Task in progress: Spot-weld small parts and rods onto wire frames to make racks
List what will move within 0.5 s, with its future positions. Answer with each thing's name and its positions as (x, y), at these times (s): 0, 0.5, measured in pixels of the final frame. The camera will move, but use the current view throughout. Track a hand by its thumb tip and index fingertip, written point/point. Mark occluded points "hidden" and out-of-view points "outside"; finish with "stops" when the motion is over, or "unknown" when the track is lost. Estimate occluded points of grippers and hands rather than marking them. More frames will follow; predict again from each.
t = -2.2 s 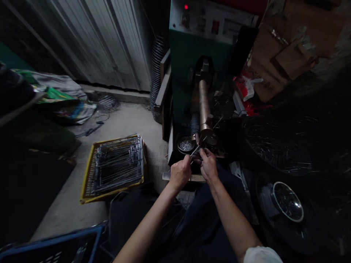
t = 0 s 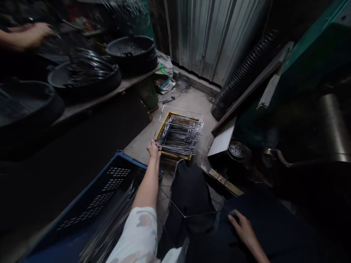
left hand: (156, 137)/(158, 139) (165, 154)/(165, 154)

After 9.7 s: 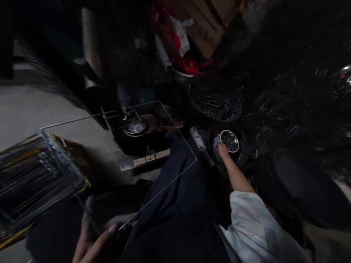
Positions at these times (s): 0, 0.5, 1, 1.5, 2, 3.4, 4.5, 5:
rectangular wire frame: (135, 159) (128, 158) (139, 163) (138, 161) (137, 159) (105, 110) (109, 99) (97, 99)
straight metal rod: hidden hidden (146, 167) (138, 148) (137, 145) (114, 110) (116, 100) (104, 95)
right hand: (217, 147)/(218, 145) (219, 151)/(220, 148) (167, 210)/(148, 177) (167, 191)/(144, 174) (168, 188)/(144, 172) (141, 138)/(135, 128) (123, 110)/(131, 115) (116, 110)/(123, 112)

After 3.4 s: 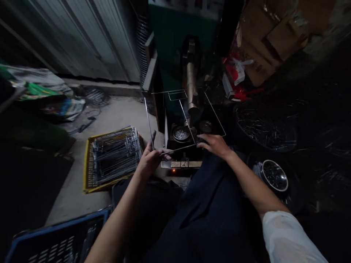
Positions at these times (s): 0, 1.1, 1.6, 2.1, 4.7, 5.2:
rectangular wire frame: (184, 121) (187, 113) (180, 113) (178, 108) hidden (181, 156)
straight metal rod: (187, 121) (189, 114) (183, 110) (181, 107) hidden hidden
left hand: (164, 151)/(156, 134) (171, 143)/(162, 127) (167, 141)/(158, 127) (164, 138)/(154, 122) unknown
right hand: (198, 145)/(195, 136) (191, 122)/(194, 126) (186, 121)/(190, 123) (183, 119)/(189, 118) (254, 153)/(254, 154) (196, 141)/(198, 144)

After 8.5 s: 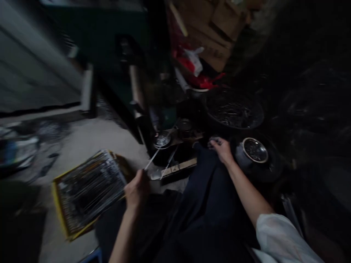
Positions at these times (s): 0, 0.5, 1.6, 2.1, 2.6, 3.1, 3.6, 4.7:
rectangular wire frame: hidden (159, 141) (157, 130) (156, 129) (164, 123) (164, 129) (29, 211) (72, 199)
right hand: (210, 142)/(212, 142) (151, 152)/(156, 154) (151, 142)/(156, 142) (150, 140)/(155, 141) (156, 133)/(159, 137) (165, 166)/(171, 169) (205, 152)/(209, 152) unknown

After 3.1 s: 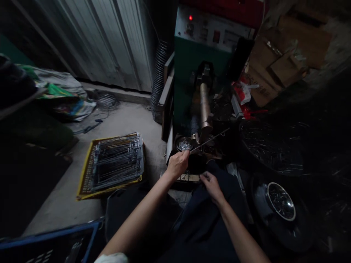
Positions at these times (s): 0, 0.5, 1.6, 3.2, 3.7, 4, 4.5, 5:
rectangular wire frame: (208, 141) (101, 159) (113, 163) hidden hidden hidden hidden hidden
rectangular wire frame: hidden hidden hidden hidden hidden hidden (175, 190) (198, 197)
small bent wire piece: hidden hidden hidden hidden hidden (280, 158) (255, 159) (230, 167)
left hand: (187, 155)/(189, 158) (57, 191)/(69, 191) (97, 192)/(100, 193) (195, 165)/(196, 167) unknown
right hand: (200, 174)/(201, 179) (237, 179)/(240, 180) unknown

